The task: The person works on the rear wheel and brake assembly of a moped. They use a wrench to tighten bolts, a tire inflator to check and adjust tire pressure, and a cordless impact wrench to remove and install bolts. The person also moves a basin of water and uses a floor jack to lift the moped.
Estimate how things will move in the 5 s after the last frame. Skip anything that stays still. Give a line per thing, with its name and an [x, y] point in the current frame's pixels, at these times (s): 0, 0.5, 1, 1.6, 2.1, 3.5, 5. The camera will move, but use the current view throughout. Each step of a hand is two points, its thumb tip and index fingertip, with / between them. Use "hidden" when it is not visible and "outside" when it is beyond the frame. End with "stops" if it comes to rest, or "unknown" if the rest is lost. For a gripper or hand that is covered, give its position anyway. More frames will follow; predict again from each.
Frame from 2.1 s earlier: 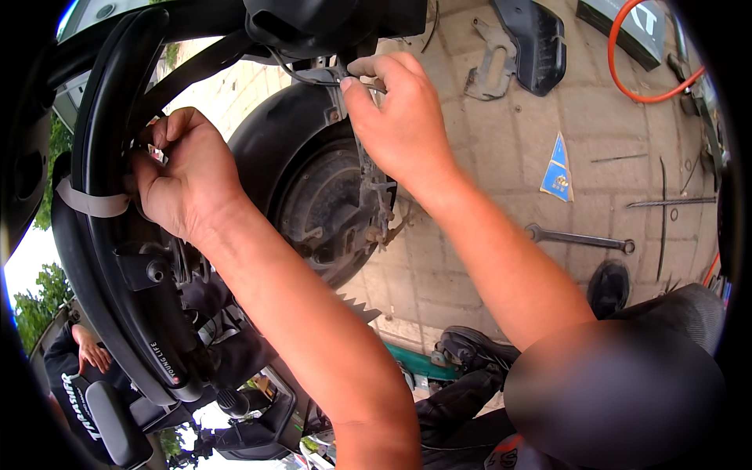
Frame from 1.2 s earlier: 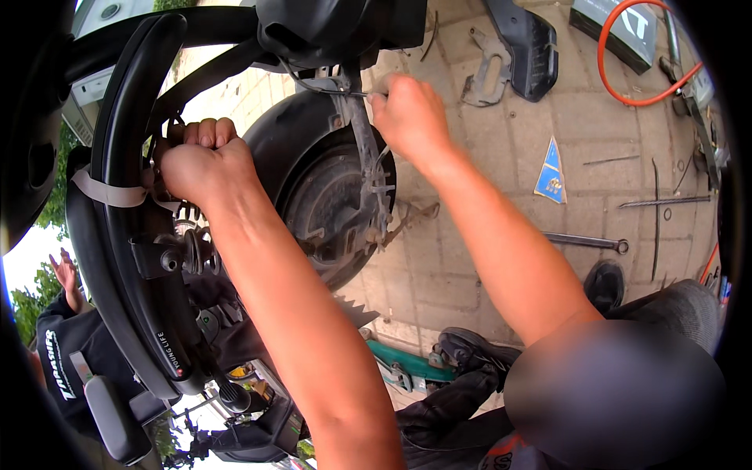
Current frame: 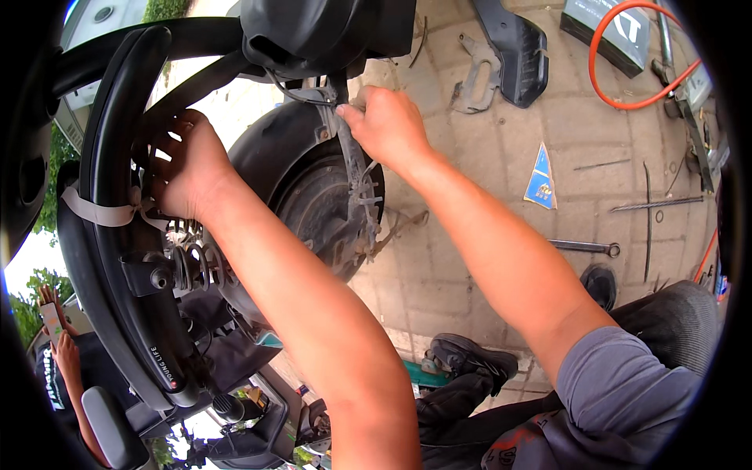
left hand: [135, 179]/[128, 147] [129, 188]/[128, 140] [144, 149]/[131, 139] [149, 164]/[147, 139] [165, 134]/[156, 124] [284, 80]/[271, 94] [280, 67]/[273, 70]
right hand: [345, 111]/[364, 117] [348, 109]/[367, 114] [349, 109]/[368, 115] [347, 109]/[370, 113] [300, 109]/[306, 103] [354, 113]/[363, 106] [340, 116]/[354, 117]

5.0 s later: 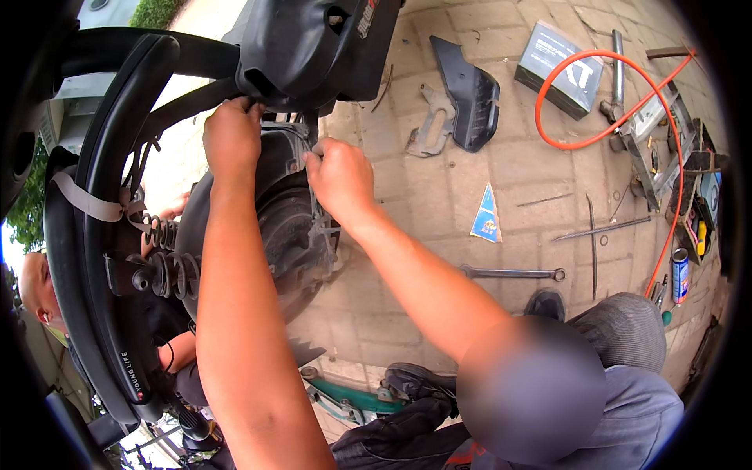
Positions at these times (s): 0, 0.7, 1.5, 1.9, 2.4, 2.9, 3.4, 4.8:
left hand: [259, 104]/[251, 106] [55, 355]/[46, 320] [61, 323]/[53, 300] [63, 335]/[53, 312] [62, 335]/[55, 312] [61, 332]/[58, 306] [62, 329]/[55, 301] [63, 335]/[51, 309]
right hand: [307, 156]/[319, 158] [153, 153]/[148, 158] [137, 163]/[126, 162] [127, 159]/[114, 165] [138, 168]/[133, 174] [142, 178]/[145, 187] [145, 178]/[145, 187] [144, 196]/[135, 182]

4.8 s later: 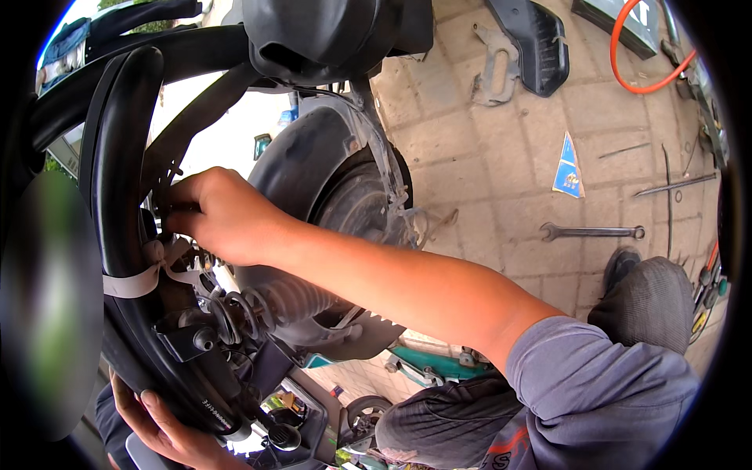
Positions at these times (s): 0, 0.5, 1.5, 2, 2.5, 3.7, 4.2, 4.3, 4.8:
right hand: [182, 224]/[169, 211] [199, 223]/[188, 211] [196, 249]/[194, 242] [182, 246]/[168, 239] [160, 194]/[166, 202] [179, 157]/[177, 172] [175, 177]/[167, 181] [172, 185]/[163, 184] [242, 154]/[222, 158]

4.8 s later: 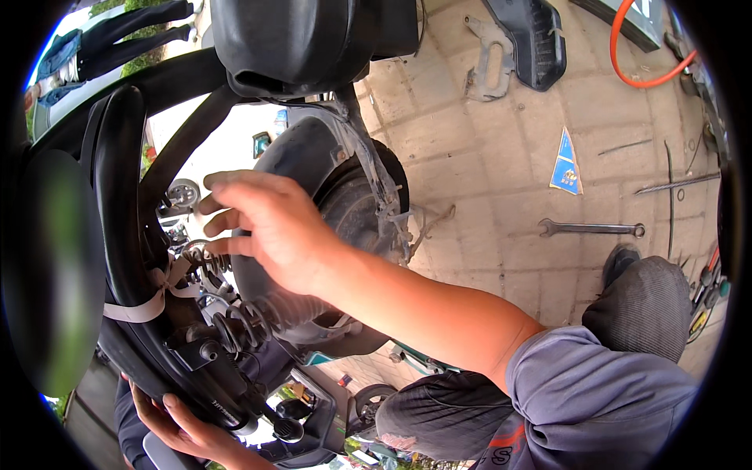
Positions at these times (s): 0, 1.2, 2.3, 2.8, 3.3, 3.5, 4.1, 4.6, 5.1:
steel combination wrench: [592, 229] [592, 229] [474, 254] [448, 293] [439, 296] [424, 328] [439, 290] [418, 336] [449, 286]
green floor jack: [423, 360] [425, 350] [416, 357] [422, 356] [419, 359] [420, 357] [420, 358] [419, 359] [391, 376]
left hand: [158, 400]/[134, 381] [441, 350]/[416, 362] [425, 350]/[411, 349] [422, 354]/[409, 351] [421, 355]/[408, 352] [422, 354]/[409, 352] [421, 356]/[408, 353] [420, 355]/[408, 353] [412, 294]/[399, 279]
right hand: [225, 185]/[208, 187] [430, 233]/[446, 222] [481, 187]/[481, 193] [432, 248]/[435, 235] [420, 251]/[427, 244] [412, 258]/[414, 268] [422, 251]/[432, 244] [404, 257]/[404, 269] [428, 250]/[440, 243]

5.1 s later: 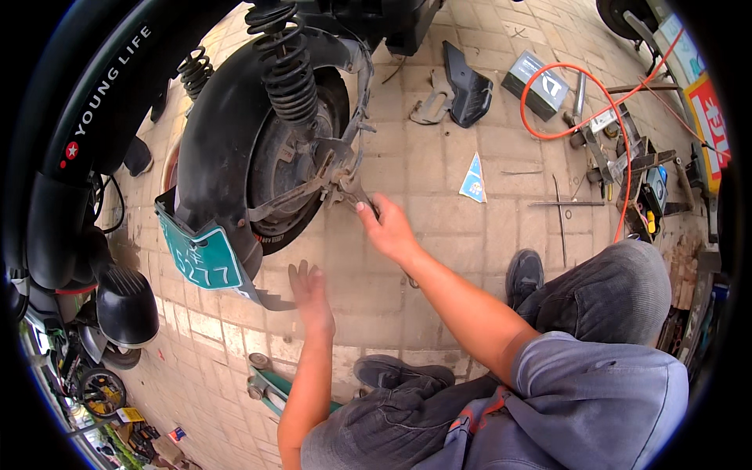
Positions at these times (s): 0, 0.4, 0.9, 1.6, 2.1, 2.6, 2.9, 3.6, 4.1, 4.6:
steel combination wrench: [384, 233] [389, 232] [369, 269] [383, 221] [378, 260] [366, 261] [381, 255] [394, 283] stops
green floor jack: [277, 391] [277, 391] [277, 391] [277, 391] [277, 391] [277, 391] [277, 391] [280, 406] [255, 405] [213, 374]
left hand: [314, 276]/[293, 269] [261, 230]/[240, 223] [263, 226]/[245, 217] [264, 228]/[244, 218] [260, 231]/[239, 223] [262, 231]/[241, 222] [263, 235]/[244, 225] [324, 401]/[289, 419] [288, 399]/[263, 411] [249, 381]/[226, 387]
right hand: [359, 207]/[366, 211] [361, 207]/[370, 213] [349, 204]/[351, 221] [362, 199]/[370, 207] [356, 208]/[361, 224] [350, 205]/[351, 223] [360, 212]/[364, 226] [381, 206]/[385, 205] [452, 14]/outside unknown

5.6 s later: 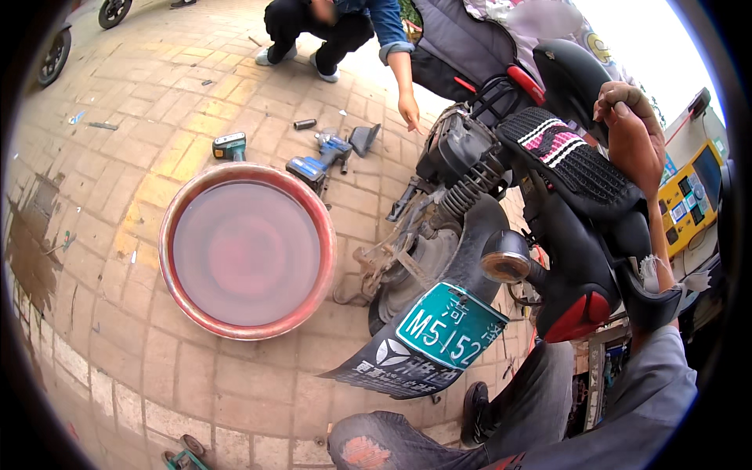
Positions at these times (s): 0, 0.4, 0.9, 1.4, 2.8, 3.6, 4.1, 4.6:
green floor jack: [188, 459] outside outside stops
orange air hose with black-handled chuck: [573, 282] [573, 282] [573, 282] [573, 282] [543, 308] [522, 299] stops
tire inflator gauge with black hose: hidden hidden hidden hidden [533, 371] [529, 384] [532, 368] [450, 358]
left hand: outside outside [323, 449]/[282, 443] [479, 385]/[467, 371] [443, 371]/[430, 362] [441, 346]/[437, 351] [453, 357]/[445, 362] [435, 336]/[442, 342]
right hand: [621, 107]/[605, 91] [614, 111]/[607, 86] [655, 154]/[661, 127] [620, 183]/[634, 178] [511, 374]/[512, 378] [529, 380]/[531, 379] [528, 372]/[533, 371] [474, 319]/[474, 315]

